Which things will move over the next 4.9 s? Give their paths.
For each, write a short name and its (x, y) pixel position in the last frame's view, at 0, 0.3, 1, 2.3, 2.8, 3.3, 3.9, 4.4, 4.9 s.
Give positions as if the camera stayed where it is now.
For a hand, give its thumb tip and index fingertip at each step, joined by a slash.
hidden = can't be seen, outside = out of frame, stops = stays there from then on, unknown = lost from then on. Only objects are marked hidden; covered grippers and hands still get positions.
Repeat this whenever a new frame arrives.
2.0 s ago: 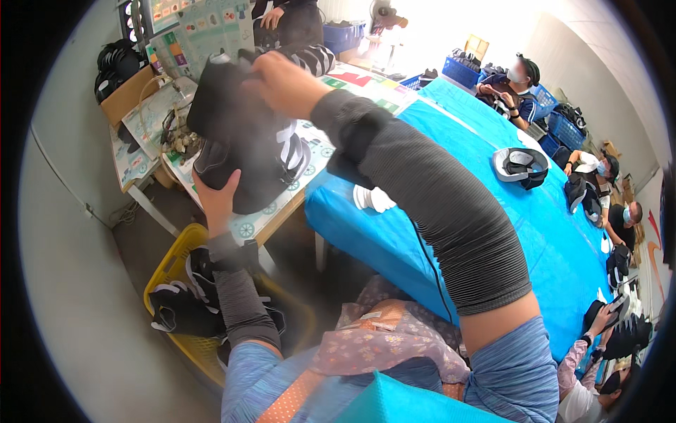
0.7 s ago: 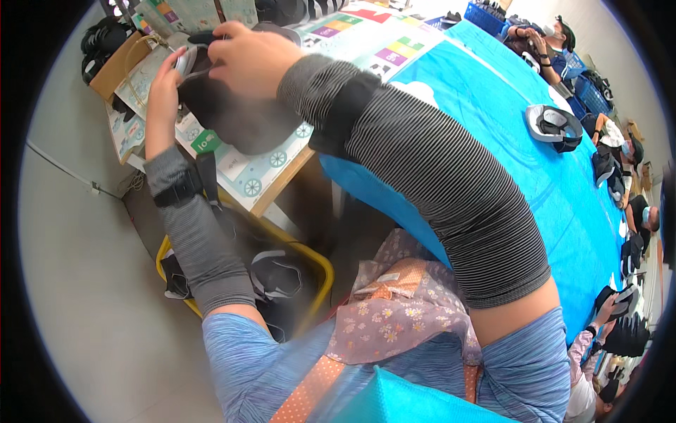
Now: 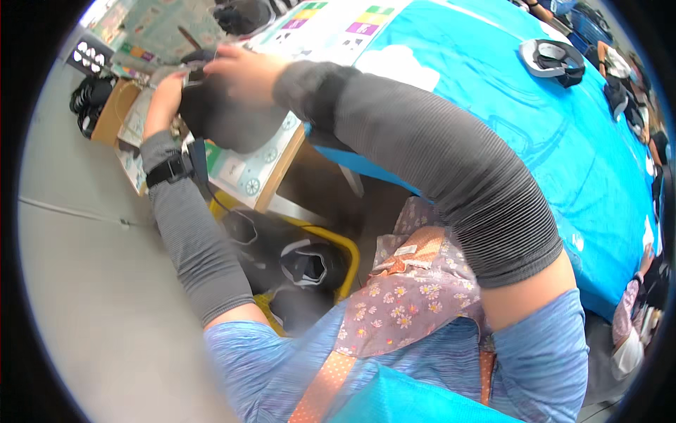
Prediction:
black shoe upper: (227, 109) (215, 112) (222, 107) (203, 101) stops
white heel stiffener strip: hidden hidden hidden (516, 182) (540, 68) (525, 62) (543, 178) (584, 182) (629, 188)
black shoe upper with white lining: (549, 60) (549, 60) (549, 60) (549, 60) (549, 60) (554, 64) (497, 97) (501, 109) (502, 107)
black shoe upper with white lining: (562, 63) (562, 63) (562, 63) (562, 63) (562, 63) (565, 67) (577, 151) (565, 166) (614, 192)
left hand: (174, 85)/(181, 81) (158, 93)/(163, 86) (197, 67)/(167, 62) (507, 156)/(506, 146) (469, 102)/(462, 122) (490, 128)/(484, 133) (443, 79)/(446, 79) (469, 112)/(460, 96) (473, 116)/(458, 89)
right hand: (221, 105)/(203, 83) (418, 212)/(391, 182) (462, 260)/(451, 239) (535, 204)/(540, 191) (549, 78)/(542, 78) (536, 69)/(534, 71) (567, 190)/(556, 186) (588, 207)/(584, 202) (629, 205)/(627, 204)

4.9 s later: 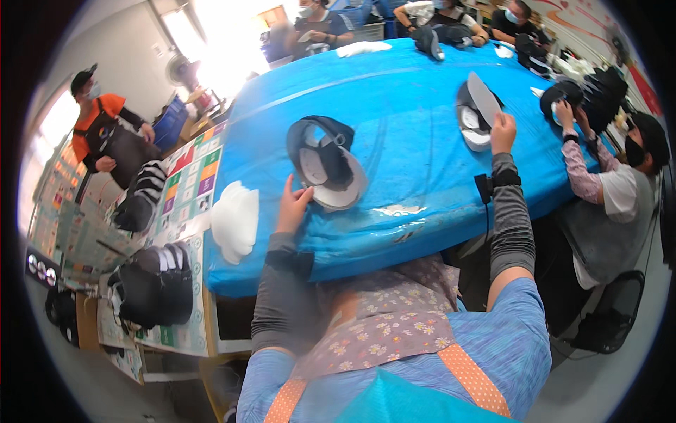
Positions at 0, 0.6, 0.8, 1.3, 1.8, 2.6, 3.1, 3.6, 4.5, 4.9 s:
white heel stiffener strip: (484, 99) (433, 107) (397, 144) (324, 231) (337, 229) (351, 209) (342, 203) (326, 207) stops
black shoe upper with white lining: (326, 162) (371, 208) (369, 213) (369, 203) (369, 203) (369, 203) (373, 214) (372, 228) stops
left hand: (311, 188)/(293, 175) (368, 248)/(349, 208) (353, 266)/(348, 227) (305, 244)/(274, 219) (331, 238)/(334, 217) (319, 226)/(290, 191) (315, 179)/(330, 169) (306, 198)/(310, 186) (299, 198)/(309, 194) (295, 195)/(305, 189)
right hand: (496, 111)/(495, 111) (463, 126)/(457, 123) (429, 172)/(426, 162) (361, 226)/(357, 224) (343, 255)/(343, 238) (358, 235)/(364, 202) (351, 230)/(373, 196) (339, 237)/(356, 210) (338, 234)/(350, 203) (336, 236)/(350, 196)

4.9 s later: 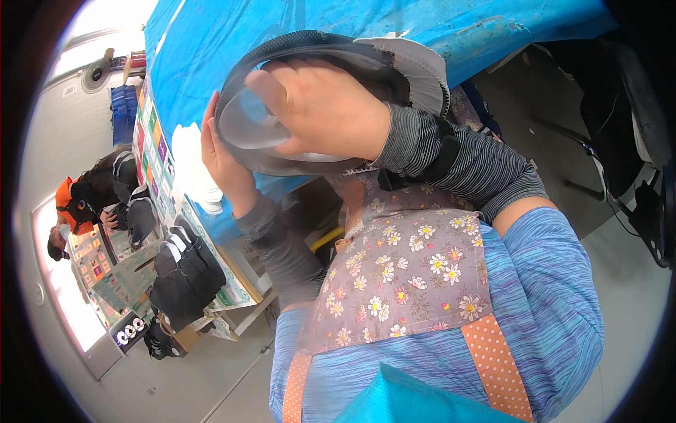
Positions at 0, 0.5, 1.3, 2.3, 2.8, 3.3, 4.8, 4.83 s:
white heel stiffener strip: (235, 123) (242, 128) (250, 138) (242, 113) (238, 110) (238, 104) hidden hidden
black shoe upper with white lining: (333, 97) (333, 99) (331, 97) (326, 88) (325, 85) (327, 81) (327, 108) (327, 105)
left hand: (201, 125)/(217, 100) (236, 123)/(220, 104) (234, 106)/(230, 109) (228, 76)/(215, 68) (185, 117)/(200, 75) (199, 114)/(222, 76) (263, 133)/(221, 120) (268, 129)/(218, 118)
right hand: (280, 138)/(258, 81) (279, 146)/(261, 96) (285, 166)/(281, 138) (279, 140)/(269, 135) (276, 138)/(255, 130) (280, 143)/(255, 137) (241, 87)/(234, 84) (241, 84)/(235, 81)

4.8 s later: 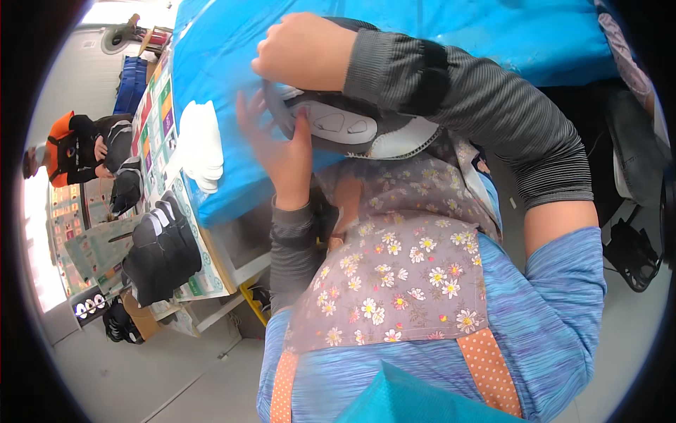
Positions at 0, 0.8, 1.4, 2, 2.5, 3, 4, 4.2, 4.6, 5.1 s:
black shoe upper with white lining: (349, 104) (342, 139) (340, 144) (358, 126) (357, 127) (350, 134) (346, 143) (347, 143) (350, 144) (354, 141)
left hand: (293, 112)/(250, 91) (277, 94)/(262, 100) (259, 119)/(253, 122) (281, 68)/(277, 59) (278, 73)/(277, 64) (282, 70)/(275, 68) (275, 107)/(263, 117) (277, 114)/(265, 129) (277, 114)/(267, 128) (285, 131)/(274, 120)
right hand: (281, 66)/(276, 62) (296, 56)/(300, 50) (339, 69)/(296, 57) (345, 63)/(308, 39) (330, 55)/(307, 43) (318, 51)/(309, 47) (313, 64)/(325, 57) (311, 66)/(326, 58) (310, 72)/(325, 63) (311, 64)/(323, 55)

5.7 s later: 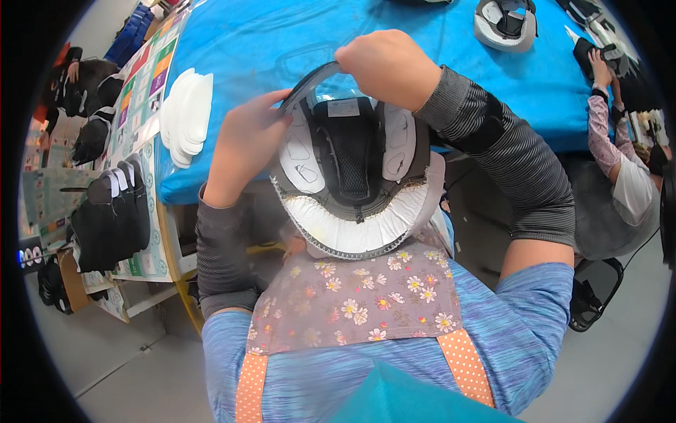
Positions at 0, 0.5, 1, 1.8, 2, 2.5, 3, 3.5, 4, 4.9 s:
black shoe upper with white lining: (354, 159) (351, 151) (347, 150) (345, 158) (349, 158) (354, 157) (353, 160) (350, 162) (353, 159) (310, 88)
left hand: (286, 118)/(287, 92) (295, 94)/(289, 72) (299, 84)/(283, 78) (304, 79)/(300, 72) (308, 76)/(306, 70) (317, 76)/(312, 72) (300, 91)/(289, 91) (289, 107)/(274, 110) (300, 115)/(284, 85) (266, 40)/(261, 69)
right hand: (355, 69)/(356, 68) (355, 60)/(354, 57) (343, 64)/(346, 56) (339, 75)/(338, 71) (328, 69)/(333, 64) (354, 68)/(362, 62) (373, 72)/(384, 65) (380, 76)/(391, 71) (375, 82)/(380, 61) (328, 49)/(335, 49)

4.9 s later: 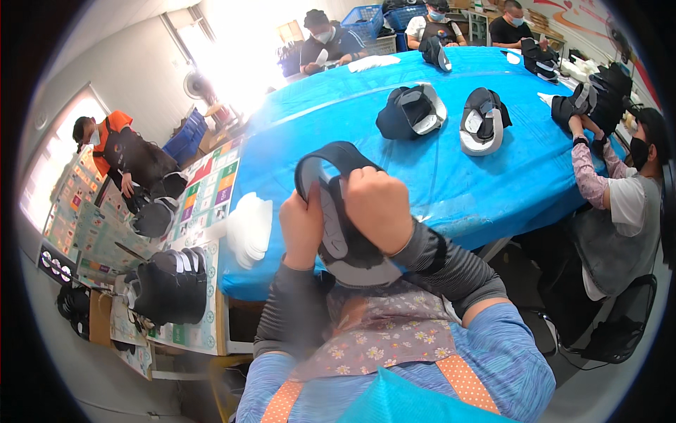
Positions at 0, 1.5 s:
black shoe upper with white lining: (346, 217) (325, 247)
left hand: (317, 183)/(314, 202) (292, 244)/(279, 228)
right hand: (355, 191)/(360, 190) (382, 211)/(370, 208)

